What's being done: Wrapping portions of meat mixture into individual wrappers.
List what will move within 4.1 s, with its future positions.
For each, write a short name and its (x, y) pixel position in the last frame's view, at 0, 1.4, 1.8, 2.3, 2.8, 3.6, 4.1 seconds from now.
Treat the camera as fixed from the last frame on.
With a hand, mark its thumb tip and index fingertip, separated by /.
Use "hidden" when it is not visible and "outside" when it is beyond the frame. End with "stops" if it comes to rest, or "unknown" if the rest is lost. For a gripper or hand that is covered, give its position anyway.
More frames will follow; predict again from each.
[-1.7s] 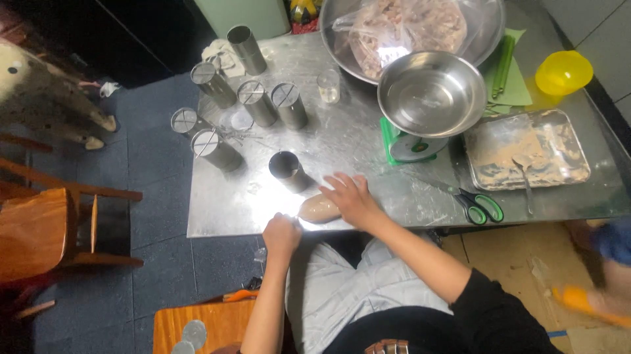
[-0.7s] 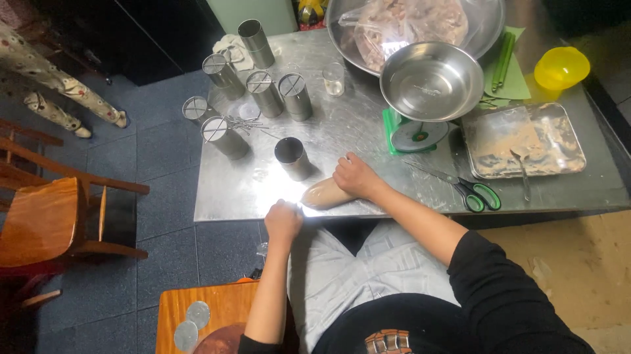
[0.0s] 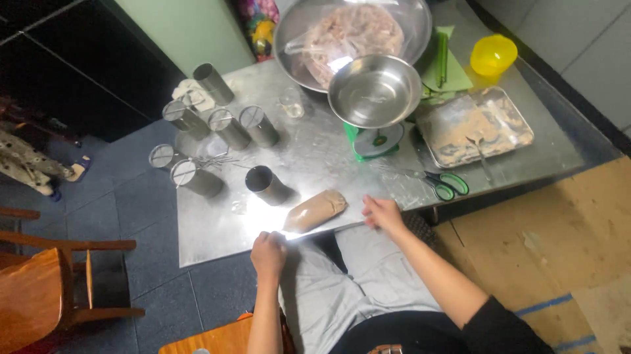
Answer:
clear plastic bag of meat paste: (317, 210) (320, 217) (318, 216) (300, 214) (278, 190) (256, 164) (255, 176)
left hand: (279, 246)/(280, 243) (282, 240)/(282, 240) (283, 242)/(284, 241) (299, 244)/(301, 240) (276, 199)/(278, 200) (253, 182)/(257, 181) (250, 183)/(251, 178)
right hand: (365, 197)/(364, 210) (354, 193)/(358, 194) (350, 182)/(353, 184) (291, 188)/(297, 191) (246, 161)/(258, 166) (218, 140)/(232, 138) (220, 167)/(224, 162)

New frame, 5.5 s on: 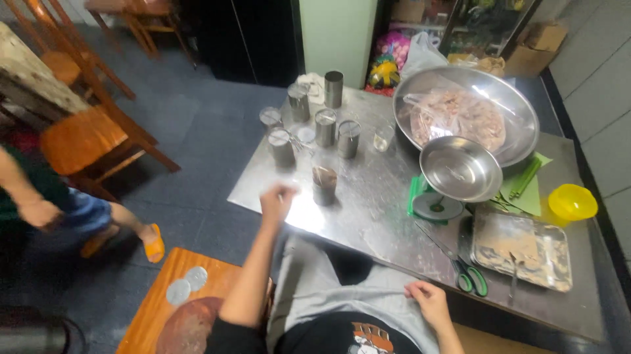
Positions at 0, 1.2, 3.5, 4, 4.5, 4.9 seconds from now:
clear plastic bag of meat paste: (324, 177) (324, 177) hidden hidden hidden (165, 311)
open steel cylinder mold: (324, 189) (324, 189) hidden hidden hidden (184, 310)
left hand: (295, 191)/(293, 191) (334, 261)/(325, 262) unknown
right hand: (409, 286)/(404, 288) (399, 232)/(394, 238) unknown

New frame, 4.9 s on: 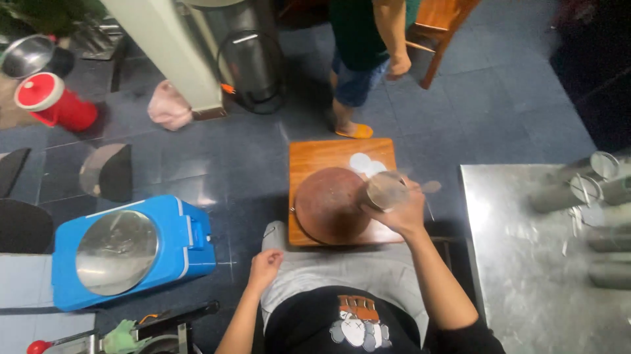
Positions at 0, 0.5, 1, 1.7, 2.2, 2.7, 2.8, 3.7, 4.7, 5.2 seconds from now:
clear plastic bag of meat paste: (387, 189) (346, 200) (353, 198) (345, 196) (344, 198) (345, 200) (345, 200) (348, 193) (349, 198) (350, 200)
open steel cylinder mold: (380, 197) (345, 207) stops
left hand: (281, 257)/(284, 253) (303, 226)/(301, 216) (340, 198)/(343, 194) (343, 195)/(346, 189) (330, 179)/(328, 180) (337, 199)/(338, 199) (337, 196)/(337, 197) (348, 175)/(348, 154) (344, 186)/(343, 185) (344, 193)/(342, 175)
right hand: (362, 207)/(384, 178) (337, 227)/(350, 184) (350, 224)/(353, 189) (342, 215)/(354, 200) (352, 208)/(356, 203) (353, 208)/(353, 202) (354, 210)/(355, 204) (356, 196)/(358, 189) (348, 194)/(354, 185) (342, 193)/(342, 190)

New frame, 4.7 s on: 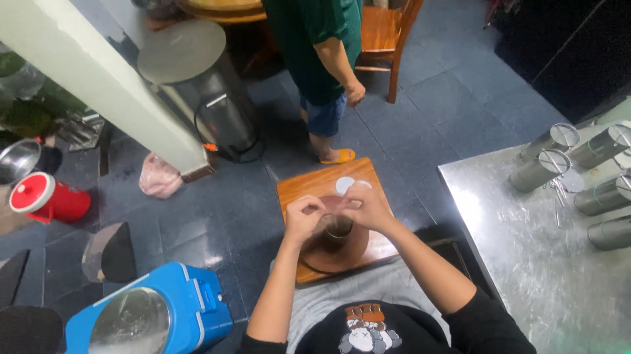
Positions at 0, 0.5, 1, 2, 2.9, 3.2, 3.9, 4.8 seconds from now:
left hand: (328, 209)/(327, 208) (328, 215)/(322, 199) (329, 215)/(328, 208) (326, 217)/(325, 218) (340, 221)/(343, 215) (334, 212)/(340, 213) (334, 212)/(344, 214) (329, 222)/(328, 221)
right hand: (333, 215)/(337, 206) (328, 216)/(327, 213) (339, 231)/(340, 189) (329, 216)/(327, 213) (336, 228)/(340, 194) (332, 218)/(331, 210) (338, 229)/(341, 197) (336, 211)/(332, 213)

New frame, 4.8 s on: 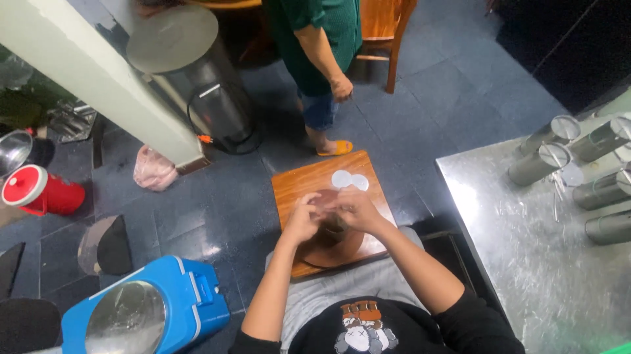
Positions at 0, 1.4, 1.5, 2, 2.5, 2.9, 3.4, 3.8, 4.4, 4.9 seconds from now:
clear plastic bag of meat paste: (330, 216) (339, 217) (339, 219) (337, 213) (341, 219) (341, 217) (343, 220) (337, 210) (335, 210) (331, 211)
left hand: (324, 218)/(323, 218) (334, 204)/(331, 218) (334, 205)/(331, 217) (349, 216)/(341, 195) (342, 203)/(348, 208) (340, 204)/(346, 207) (341, 203)/(349, 209) (342, 220)/(335, 191) (323, 210)/(319, 193) (319, 201)/(325, 192)
right hand: (331, 208)/(327, 210) (337, 222)/(336, 211) (337, 224)/(334, 204) (341, 226)/(343, 204) (341, 217)/(341, 215) (339, 225)/(339, 217) (345, 218)/(344, 214) (342, 219)/(342, 192) (334, 217)/(337, 197) (334, 214)/(338, 212)

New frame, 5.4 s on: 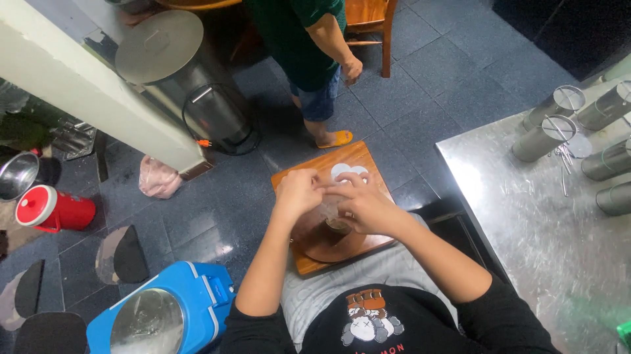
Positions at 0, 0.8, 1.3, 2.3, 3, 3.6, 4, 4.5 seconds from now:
clear plastic bag of meat paste: (332, 209) (331, 210) (332, 213) (346, 216) (346, 213) (352, 206) (344, 209) (344, 211)
left hand: (322, 191)/(320, 187) (325, 184)/(326, 187) (322, 185)/(324, 185) (342, 217)/(345, 218) (344, 222)/(343, 224) (346, 211)/(345, 211) (364, 232)/(313, 190) (361, 221)/(336, 197)
right hand: (339, 220)/(345, 216) (344, 221)/(347, 217) (347, 226)/(349, 222) (352, 223)/(357, 214) (347, 183)/(345, 184) (349, 235)/(345, 203) (350, 216)/(349, 204) (371, 201)/(368, 187)

